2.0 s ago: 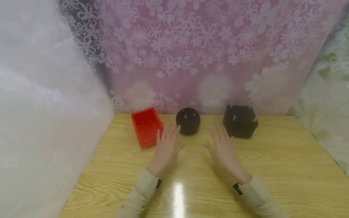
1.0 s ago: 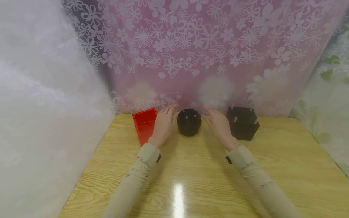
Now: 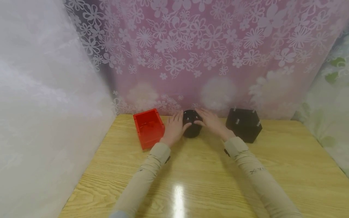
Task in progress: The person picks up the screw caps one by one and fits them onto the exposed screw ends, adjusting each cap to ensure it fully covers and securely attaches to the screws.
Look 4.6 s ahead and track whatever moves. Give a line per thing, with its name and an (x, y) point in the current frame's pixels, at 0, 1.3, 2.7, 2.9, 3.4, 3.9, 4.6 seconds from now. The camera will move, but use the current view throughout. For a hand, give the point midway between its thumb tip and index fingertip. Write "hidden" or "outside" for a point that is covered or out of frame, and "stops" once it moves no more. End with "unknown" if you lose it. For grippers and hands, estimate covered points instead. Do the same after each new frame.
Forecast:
round black block with screws: (191, 124) (191, 125) (192, 128) (192, 129) (193, 130) (193, 131) (193, 133)
left hand: (190, 117) (191, 118) (192, 121) (192, 122) (192, 123) (193, 125) (193, 126)
right hand: (199, 115) (199, 118) (201, 121) (201, 122) (202, 123) stops

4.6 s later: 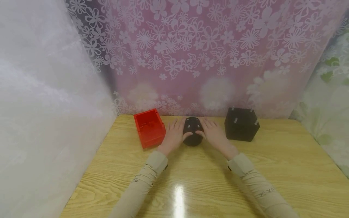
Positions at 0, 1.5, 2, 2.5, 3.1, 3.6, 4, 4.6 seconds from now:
round black block with screws: (193, 131) (193, 135) (194, 136) (194, 137) (195, 139) (195, 141) (195, 142) (195, 144)
left hand: (192, 125) (193, 129) (194, 130) (194, 131) (194, 133) (194, 135) (195, 136) (195, 138)
right hand: (201, 125) (202, 128) (203, 130) (203, 131) (203, 132) (204, 134) (204, 136) (205, 138)

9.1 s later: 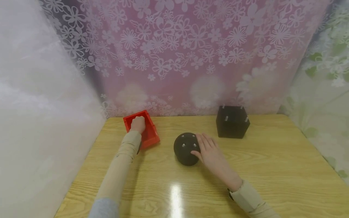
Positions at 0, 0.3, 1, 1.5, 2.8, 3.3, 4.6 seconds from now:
small red screw cap: hidden hidden hidden hidden (173, 130) (177, 133) (182, 134)
left hand: (147, 123) (147, 123) (150, 121) (153, 122) (178, 129) (182, 130) (185, 130)

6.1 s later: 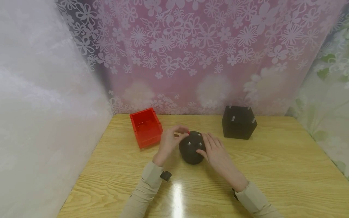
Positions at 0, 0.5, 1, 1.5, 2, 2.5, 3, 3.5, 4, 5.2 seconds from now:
left hand: (192, 132) (184, 123) (180, 121) (166, 115) (154, 105) (154, 107) (154, 115) (154, 119) stops

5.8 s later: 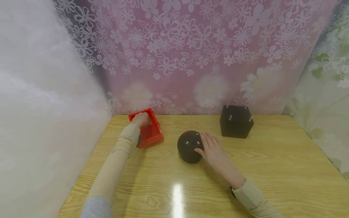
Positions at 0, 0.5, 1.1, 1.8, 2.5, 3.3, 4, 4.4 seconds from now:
small red screw cap: hidden hidden (157, 126) (171, 126) (185, 125) (195, 128) (197, 132) (197, 133)
left hand: (152, 124) (156, 126) (162, 126) (175, 125) (190, 123) (200, 124) (203, 130) (203, 130)

